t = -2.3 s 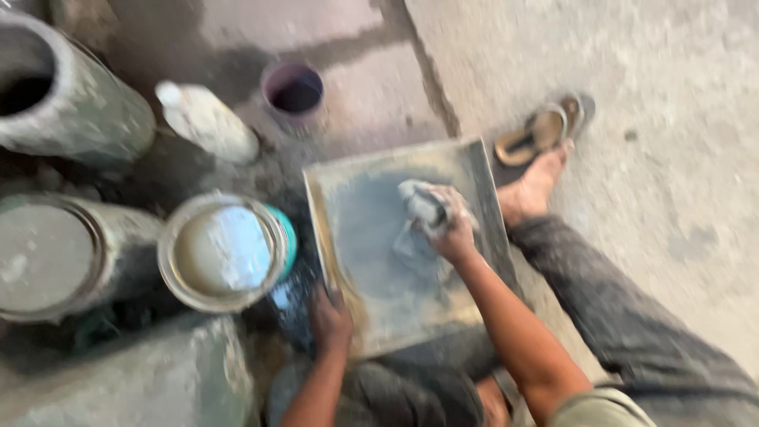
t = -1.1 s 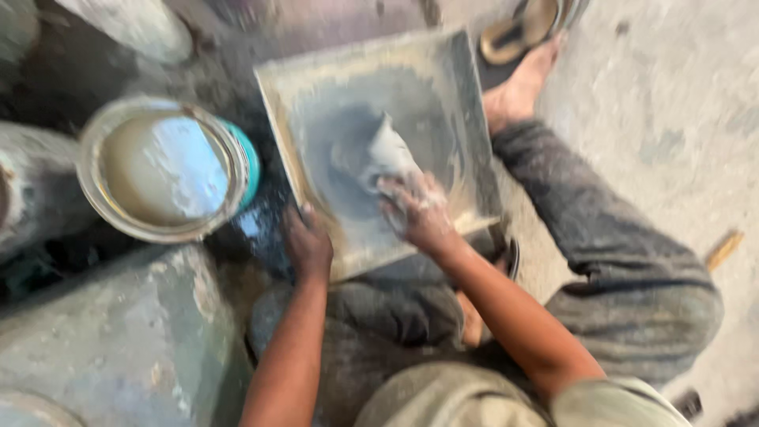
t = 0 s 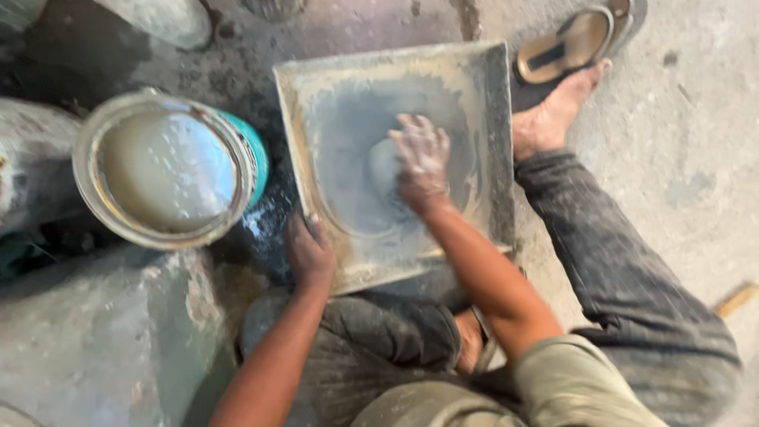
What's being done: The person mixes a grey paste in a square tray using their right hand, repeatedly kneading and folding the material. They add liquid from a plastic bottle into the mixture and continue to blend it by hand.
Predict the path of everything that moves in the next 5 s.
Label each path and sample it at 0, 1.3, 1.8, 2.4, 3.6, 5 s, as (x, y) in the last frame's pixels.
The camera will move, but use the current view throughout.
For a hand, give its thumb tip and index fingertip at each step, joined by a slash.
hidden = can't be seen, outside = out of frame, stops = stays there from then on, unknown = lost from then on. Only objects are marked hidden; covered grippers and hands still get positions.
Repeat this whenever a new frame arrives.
grey paste lump: (391, 164) (388, 160) (384, 143) (406, 186) (411, 134) (420, 169)
right hand: (411, 163)/(397, 131) (397, 186)/(426, 142) (386, 126)/(402, 98) (414, 213)/(405, 197) (352, 141)/(367, 110) (359, 191)/(354, 170)

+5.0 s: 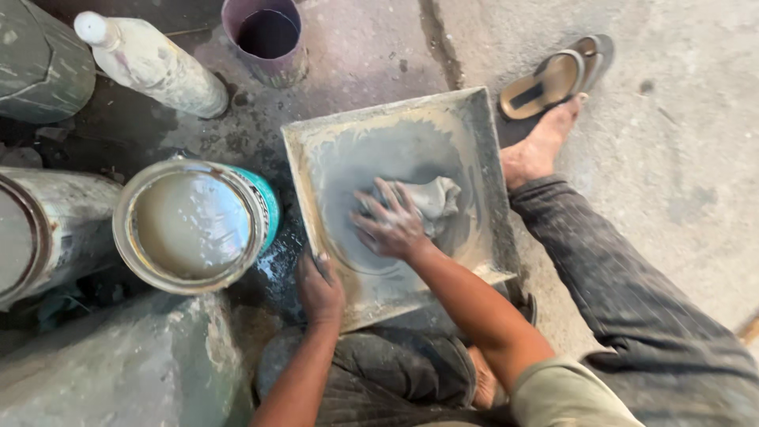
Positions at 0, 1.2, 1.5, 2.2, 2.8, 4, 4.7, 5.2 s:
grey paste lump: (421, 204) (423, 186) (399, 189) (400, 181) (402, 179) (468, 358) (400, 176) (398, 178)
left hand: (324, 253)/(309, 242) (325, 253)/(304, 248) (324, 253)/(308, 247) (324, 243)/(308, 238) (326, 238)/(311, 235) (360, 299)/(334, 271) (346, 296)/(328, 287) (338, 278)/(313, 258)
right hand: (364, 229)/(358, 210) (368, 193)/(374, 149) (410, 195)/(445, 160) (376, 236)/(393, 200) (366, 237)/(392, 199) (489, 322)/(508, 123) (368, 224)/(391, 189) (381, 222)/(393, 194)

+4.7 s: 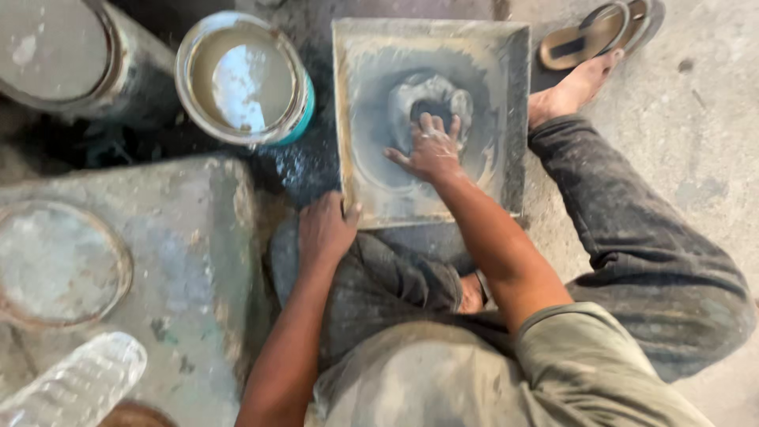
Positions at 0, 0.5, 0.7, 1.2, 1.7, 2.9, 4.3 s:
grey paste lump: (429, 109) (428, 108) (429, 107) (415, 103) (414, 104) (427, 112) (427, 107)
purple cup: outside outside outside outside outside outside (302, 10)
left hand: (359, 208)/(344, 198) (355, 192)/(336, 168) (336, 152)/(303, 135) (250, 272)/(194, 251) outside outside (277, 39)/(299, 29)
right hand: (390, 151)/(417, 125) (403, 151)/(419, 129) (409, 155)/(424, 128) (396, 148)/(410, 112) (391, 150)/(399, 110) (400, 171)/(416, 133) (416, 170)/(429, 135)

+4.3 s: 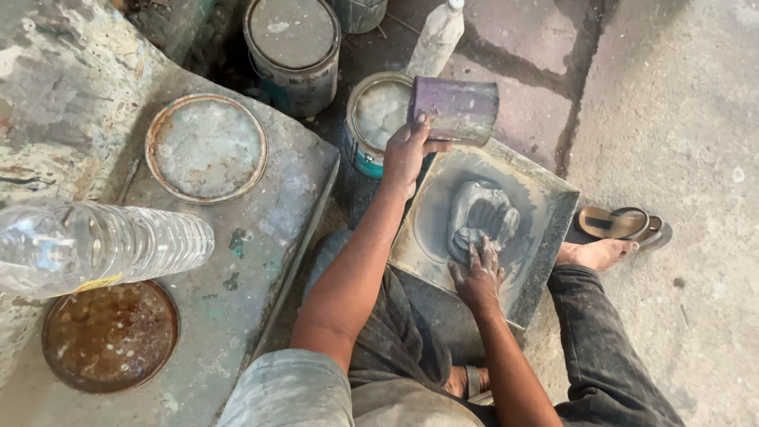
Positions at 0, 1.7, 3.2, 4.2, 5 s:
dirty whitish plastic bottle: (435, 43) (435, 43) (576, 317) (519, 267) (558, 261)
dirty greyish bottle cap: (455, 4) (455, 4) (708, 313) hidden (324, 251)
left hand: (424, 119)/(438, 121) outside (699, 310)/(735, 284) (355, 260)/(357, 249) (336, 261)/(329, 234)
right hand: (449, 265)/(471, 244) (438, 246)/(459, 231) (564, 381)/(560, 314) (511, 296)/(538, 281) (548, 255)/(553, 244)

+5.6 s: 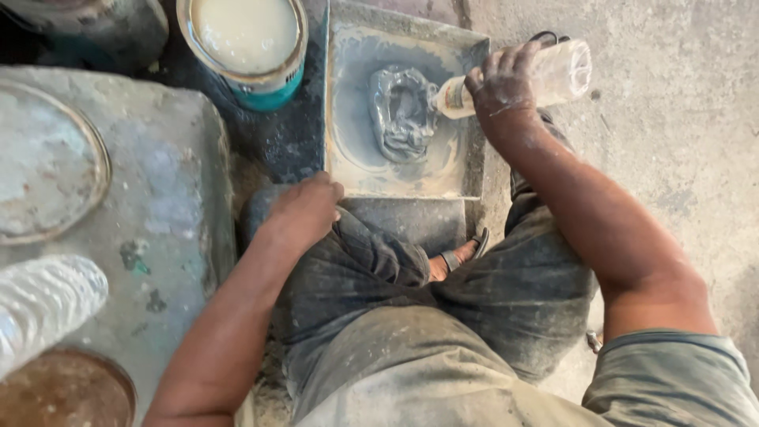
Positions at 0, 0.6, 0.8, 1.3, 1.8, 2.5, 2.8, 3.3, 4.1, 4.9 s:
dirty whitish plastic bottle: (518, 82) (499, 86) (495, 87) (492, 89) (492, 89) (490, 85) (490, 85) (489, 85) (534, 77) (527, 67)
left hand: (335, 209)/(332, 197) (331, 214)/(327, 198) (331, 215)/(328, 200) (336, 212)/(331, 196) (339, 210)/(337, 193) (343, 210)/(340, 192) (343, 211)/(340, 193) (344, 211)/(340, 194) (348, 214)/(344, 198) (351, 212)/(347, 196)
right hand: (481, 95)/(478, 66) (466, 97)/(468, 76) (462, 100)/(463, 75) (461, 99)/(461, 76) (460, 99)/(462, 78) (458, 99)/(460, 76) (457, 98)/(461, 76) (458, 99)/(461, 77) (499, 91)/(504, 57) (521, 71)/(535, 37)

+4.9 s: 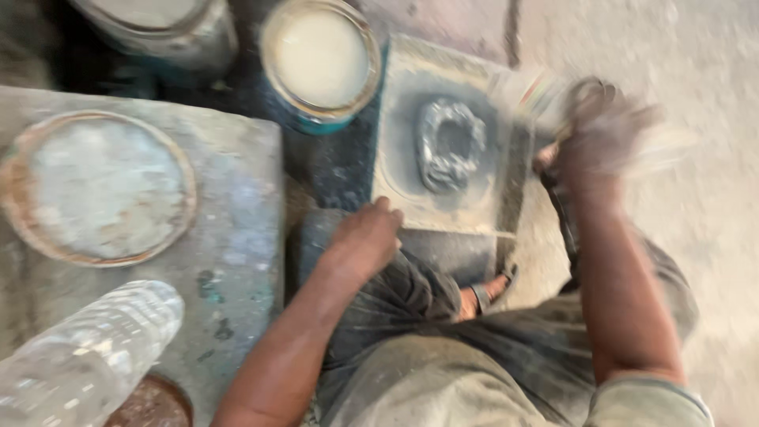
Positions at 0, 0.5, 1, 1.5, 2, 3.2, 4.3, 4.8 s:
dirty whitish plastic bottle: (587, 122) outside outside outside hidden hidden hidden hidden
dirty greyish bottle cap: hidden hidden hidden hidden (197, 346) (197, 346) hidden (426, 241)
clear bottle with yellow label: (89, 362) (89, 362) (89, 362) (89, 362) (89, 362) (470, 137) (485, 148) (496, 205)
white bottle cap: hidden hidden hidden outside outside outside (46, 377) hidden
left hand: (396, 242)/(393, 226) (408, 245)/(408, 240) (409, 236)/(406, 230) (339, 287)/(325, 283) outside (700, 173)/(652, 117) (240, 332)/(236, 303) (426, 244)/(420, 225)
right hand: (577, 123)/(595, 93) outside outside (366, 129)/(359, 86) (150, 340)/(7, 240) (418, 189)/(486, 129) (450, 177)/(492, 133) (476, 209)/(511, 184)

